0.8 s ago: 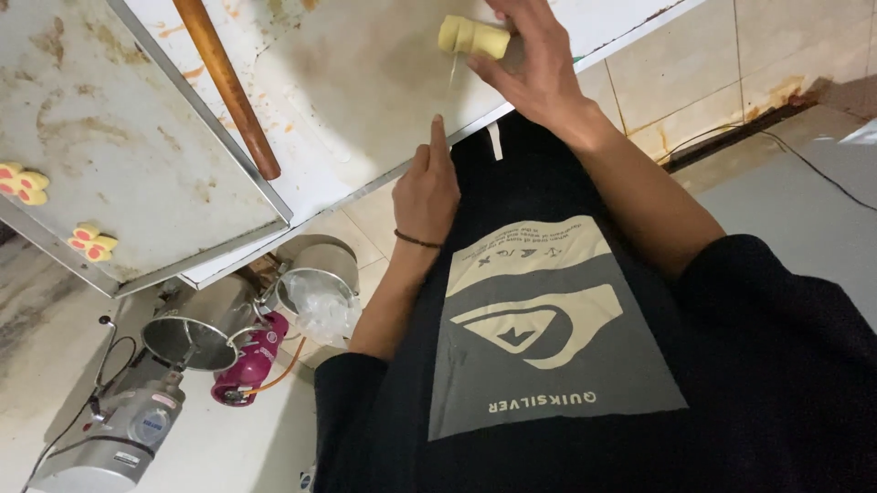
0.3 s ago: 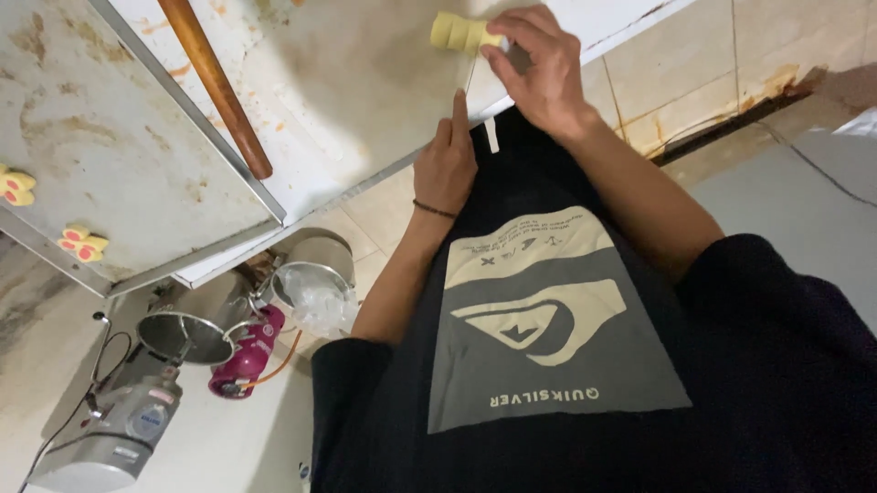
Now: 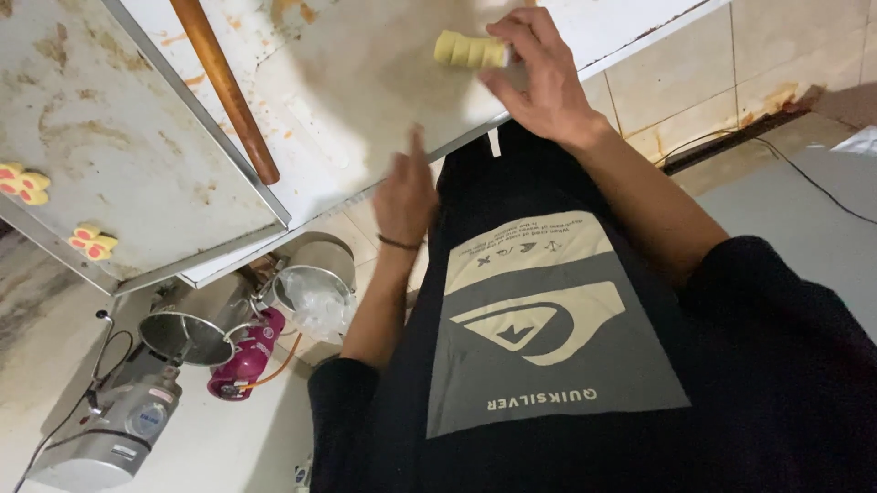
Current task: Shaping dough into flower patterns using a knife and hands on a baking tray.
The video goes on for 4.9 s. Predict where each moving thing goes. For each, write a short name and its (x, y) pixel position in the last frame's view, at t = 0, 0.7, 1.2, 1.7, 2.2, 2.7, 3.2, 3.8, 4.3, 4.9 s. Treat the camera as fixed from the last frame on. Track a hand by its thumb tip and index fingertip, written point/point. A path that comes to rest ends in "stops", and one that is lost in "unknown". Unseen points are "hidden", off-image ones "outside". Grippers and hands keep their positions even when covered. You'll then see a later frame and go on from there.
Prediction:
yellow dough roll with red sausage filling: (471, 51) (490, 47) (491, 33) (469, 59) (439, 62) (363, 120) (201, 218) (134, 240) (130, 246) (119, 248)
black-handled knife: (414, 116) (368, 91) stops
left hand: (423, 160)/(414, 128) (480, 59)/(455, 46) (472, 49)/(459, 40) (460, 92)/(442, 89) (464, 73)/(456, 80) (364, 130)/(352, 119) (210, 229)/(212, 223) (135, 252)/(136, 249) (129, 244)/(130, 250) (114, 251)/(110, 247)
right hand: (483, 72)/(488, 31) (510, 53)/(486, 22) (484, 52)/(468, 30) (491, 45)/(451, 25) (449, 59)/(441, 39) (373, 114)/(366, 89) (207, 224)/(190, 207) (126, 230)/(135, 225) (126, 245)/(133, 249) (116, 242)/(108, 230)

